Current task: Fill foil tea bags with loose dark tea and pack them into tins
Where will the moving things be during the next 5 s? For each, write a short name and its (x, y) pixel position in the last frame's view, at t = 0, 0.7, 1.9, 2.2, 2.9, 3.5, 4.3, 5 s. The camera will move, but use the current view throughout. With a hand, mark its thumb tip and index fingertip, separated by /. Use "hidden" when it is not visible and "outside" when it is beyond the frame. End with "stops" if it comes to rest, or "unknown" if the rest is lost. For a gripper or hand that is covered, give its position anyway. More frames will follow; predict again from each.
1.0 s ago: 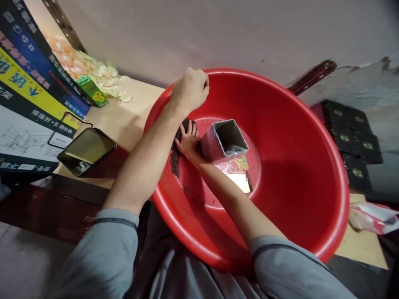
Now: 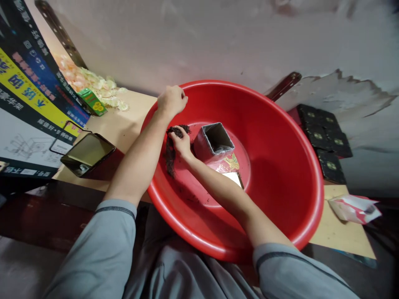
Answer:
red tin with foil liner: (213, 143) (213, 143) (213, 143) (213, 143) (213, 143) (213, 143) (206, 137) (217, 102)
loose dark tea leaves: (190, 138) (225, 124) (178, 141) (173, 160) (170, 145) (213, 121) (172, 155) (172, 155)
left hand: (184, 98)/(183, 98) (184, 103)/(184, 102) (188, 108)/(192, 105) (191, 109)/(195, 107) (190, 113)/(193, 111) (198, 106)/(198, 110) (196, 124)/(200, 122) (195, 97)/(196, 98)

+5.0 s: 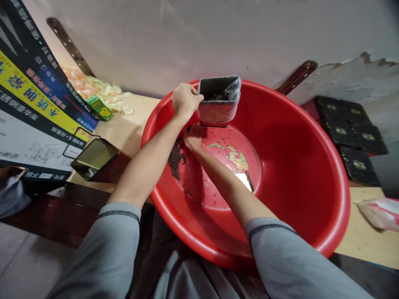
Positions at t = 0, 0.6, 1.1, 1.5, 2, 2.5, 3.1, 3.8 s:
red tin with foil liner: (219, 101) (211, 119) (206, 124) (200, 128) (203, 129) (205, 124) (203, 129) (201, 131)
loose dark tea leaves: (176, 158) (170, 157) (171, 161) (213, 119) (174, 165) (174, 165) (175, 171) (173, 173)
left hand: (197, 97)/(199, 98) (196, 111)/(194, 110) (189, 115)/(190, 117) (187, 122)/(191, 120) (188, 124)/(191, 122) stops
right hand: (182, 125)/(185, 128) (163, 155)/(163, 154) (169, 146)/(172, 155) (212, 97)/(213, 113) (198, 100)/(204, 107) (200, 143)/(192, 138) (168, 157)/(168, 150) (167, 164)/(171, 173)

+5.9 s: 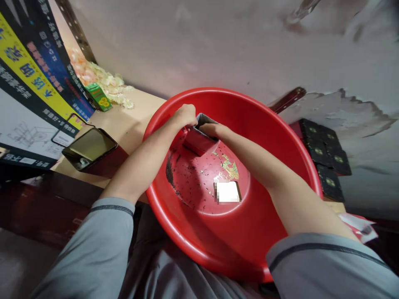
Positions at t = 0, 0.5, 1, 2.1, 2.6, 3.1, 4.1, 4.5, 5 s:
red tin with foil liner: (201, 137) (208, 149) (205, 149) (210, 150) stops
loose dark tea leaves: (170, 173) (170, 173) (170, 173) (173, 184) (174, 179) (174, 179) (174, 186) (174, 187) (176, 183)
left hand: (191, 125)/(193, 125) (194, 152)/(195, 149) (198, 137)/(200, 134) (198, 140)/(203, 137) (198, 139)/(204, 135) (202, 148)/(205, 141) (198, 140)/(204, 138) stops

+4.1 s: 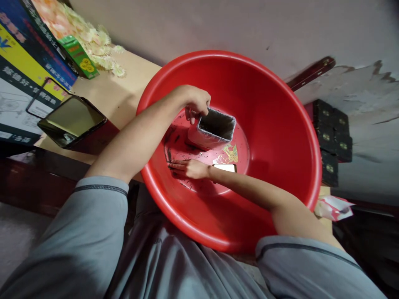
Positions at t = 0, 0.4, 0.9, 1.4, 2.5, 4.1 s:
red tin with foil liner: (212, 130) (211, 130) (211, 131) (210, 130) (210, 131) (224, 85)
left hand: (199, 119)/(206, 116) (199, 119)/(206, 116) (202, 120)/(206, 118) (200, 118)/(205, 117) (201, 121)/(207, 117) (201, 81)/(206, 83)
right hand: (179, 175)/(173, 174) (177, 172)/(175, 172) (232, 112)/(225, 116) (226, 112)/(220, 116) (184, 163)/(184, 166) (236, 144)/(241, 131)

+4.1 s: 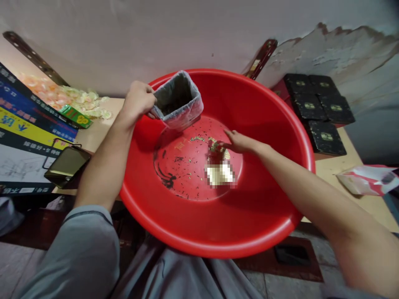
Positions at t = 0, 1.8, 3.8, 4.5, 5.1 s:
red tin with foil liner: (178, 101) (194, 133) (198, 127) stops
shiny gold tin lid: (220, 174) (222, 177) (206, 164) (165, 151) (165, 151)
left hand: (157, 105)/(163, 104) (174, 128)/(182, 128) (185, 119)/(187, 120) (186, 126)/(188, 125) (185, 127)/(188, 125)
right hand: (221, 143)/(223, 130) (215, 165)/(214, 167) (211, 161)/(213, 157) (177, 188)/(165, 174) (174, 194)/(172, 193)

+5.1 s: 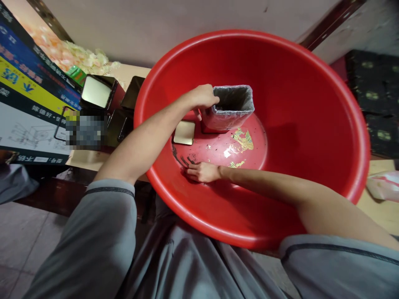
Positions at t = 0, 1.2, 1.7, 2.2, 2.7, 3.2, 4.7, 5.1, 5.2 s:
red tin with foil liner: (228, 109) (218, 121) (221, 121) (221, 122) (220, 122) (221, 121) (213, 125) (222, 122) (222, 121)
left hand: (214, 106)/(215, 105) (205, 116)/(209, 116) (205, 120)/(207, 117) (205, 117)/(206, 118) (205, 116)/(206, 118) (205, 118)/(208, 115) (205, 122)/(209, 120) (205, 119)/(207, 116) (205, 119)/(207, 116)
right hand: (189, 178)/(186, 177) (224, 129)/(219, 130) (189, 172)/(185, 165) (188, 174)/(186, 177) (241, 110)/(234, 114) (198, 166)/(193, 164) (225, 127)/(217, 129) (196, 181)/(188, 164) (195, 180)/(184, 166)

